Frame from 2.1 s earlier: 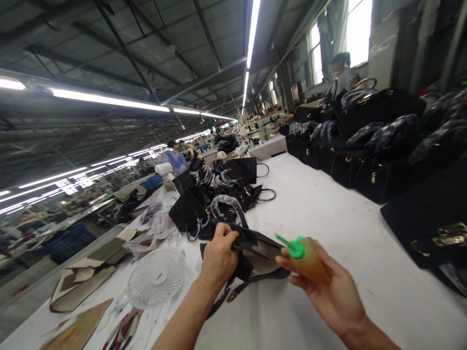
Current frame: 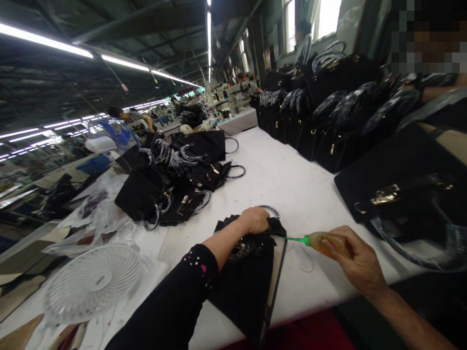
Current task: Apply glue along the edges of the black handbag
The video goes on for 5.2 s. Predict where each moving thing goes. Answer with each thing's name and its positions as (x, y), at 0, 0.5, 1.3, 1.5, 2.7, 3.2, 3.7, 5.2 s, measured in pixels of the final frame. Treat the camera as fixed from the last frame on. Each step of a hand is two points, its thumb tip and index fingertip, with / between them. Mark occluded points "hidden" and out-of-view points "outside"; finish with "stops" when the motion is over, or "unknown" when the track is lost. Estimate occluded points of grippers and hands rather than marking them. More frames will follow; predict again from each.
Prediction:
glue bottle with green nozzle: (326, 243) (322, 249) (322, 249) (322, 253) (319, 286) (322, 282) (322, 293) hidden
right hand: (322, 241)/(325, 240) (319, 249)/(319, 247) (321, 254)/(316, 246) (319, 259)/(316, 252) (321, 291)/(314, 281) (323, 279)/(316, 269) (325, 305)/(316, 293) unknown

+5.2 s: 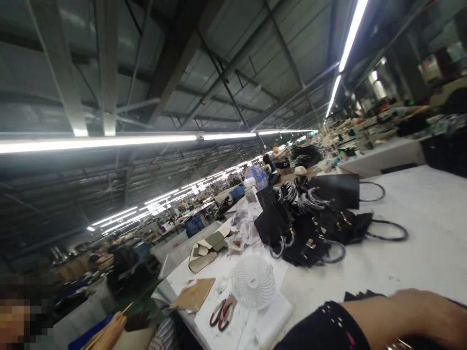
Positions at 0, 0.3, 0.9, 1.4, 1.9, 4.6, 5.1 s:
black handbag with beige interior: hidden (392, 315) (397, 291) (415, 339) (415, 340) hidden hidden

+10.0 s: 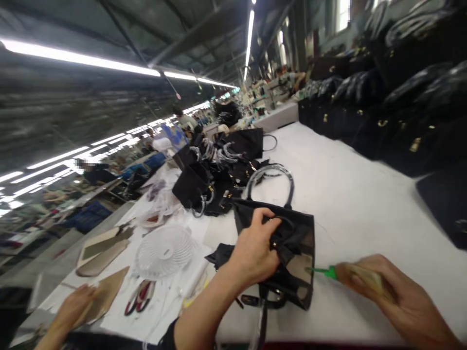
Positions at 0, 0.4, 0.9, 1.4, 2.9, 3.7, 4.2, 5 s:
black handbag with beige interior: (277, 253) (279, 254) (276, 265) (273, 282) (268, 281) (269, 280) (269, 283) (271, 280)
glue bottle with green nozzle: hidden (370, 287) (371, 300) (376, 299) (375, 304) (380, 301) (382, 320) (390, 317)
left hand: (284, 250)/(289, 231) (281, 248)/(286, 229) (279, 259)/(285, 238) (256, 285)/(273, 258) (256, 304)/(269, 273) (258, 303)/(270, 269) (258, 303)/(269, 267) (264, 297)/(273, 268)

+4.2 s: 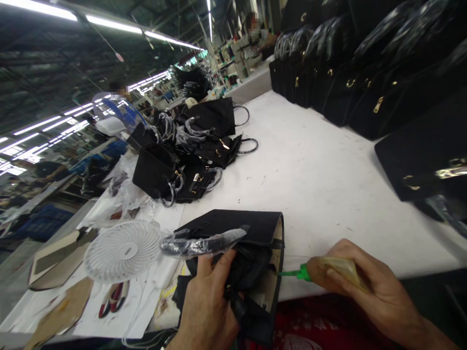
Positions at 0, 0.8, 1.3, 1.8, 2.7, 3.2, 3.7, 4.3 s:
glue bottle with green nozzle: (332, 273) (338, 270) (340, 304) (339, 310) (339, 307) (339, 306) (338, 331) (333, 303)
left hand: (223, 284)/(234, 248) (227, 279)/(235, 249) (226, 282)/(236, 245) (224, 289)/(235, 249) (224, 288)/(229, 260) (226, 286)/(232, 256) stops
right hand: (331, 268)/(330, 273) (337, 269)/(334, 267) (341, 307)/(333, 298) (339, 324)/(332, 306) unknown

